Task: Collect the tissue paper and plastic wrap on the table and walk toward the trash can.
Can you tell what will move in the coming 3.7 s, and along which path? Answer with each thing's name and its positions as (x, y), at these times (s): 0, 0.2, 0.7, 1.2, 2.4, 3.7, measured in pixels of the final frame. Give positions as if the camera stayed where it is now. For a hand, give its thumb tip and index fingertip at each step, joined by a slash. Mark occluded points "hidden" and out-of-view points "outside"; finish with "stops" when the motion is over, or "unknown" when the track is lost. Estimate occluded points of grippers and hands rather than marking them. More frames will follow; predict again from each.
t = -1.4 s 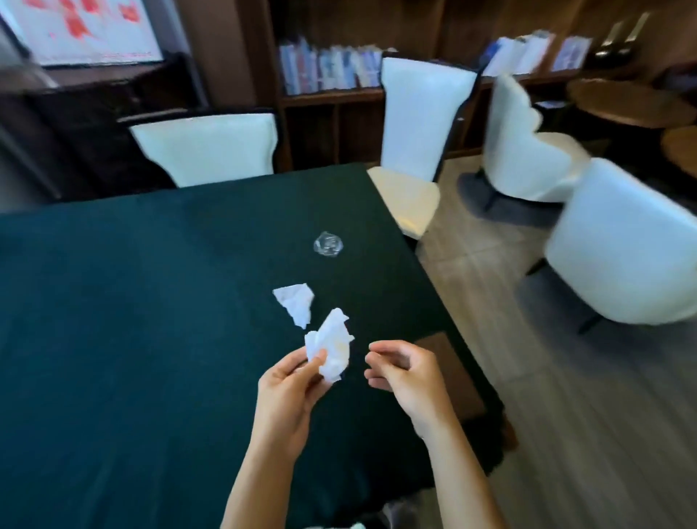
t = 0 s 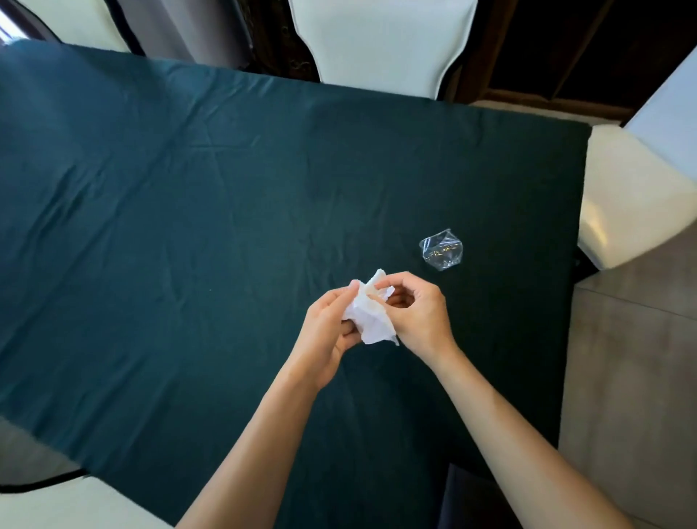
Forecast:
crumpled white tissue: (371, 322) (385, 318) (363, 319) (290, 322) outside outside
crumpled white tissue: (377, 290) (389, 286) (364, 286) (260, 298) outside outside
clear plastic wrap: (441, 250) (441, 250) (434, 253) (284, 264) outside outside
left hand: (361, 292)/(371, 298) (379, 306)/(379, 294) (352, 311)/(352, 293) (274, 315)/(272, 301) outside outside
right hand: (363, 302)/(374, 294) (388, 292)/(391, 281) (439, 255)/(448, 252) (300, 283)/(303, 276) outside outside

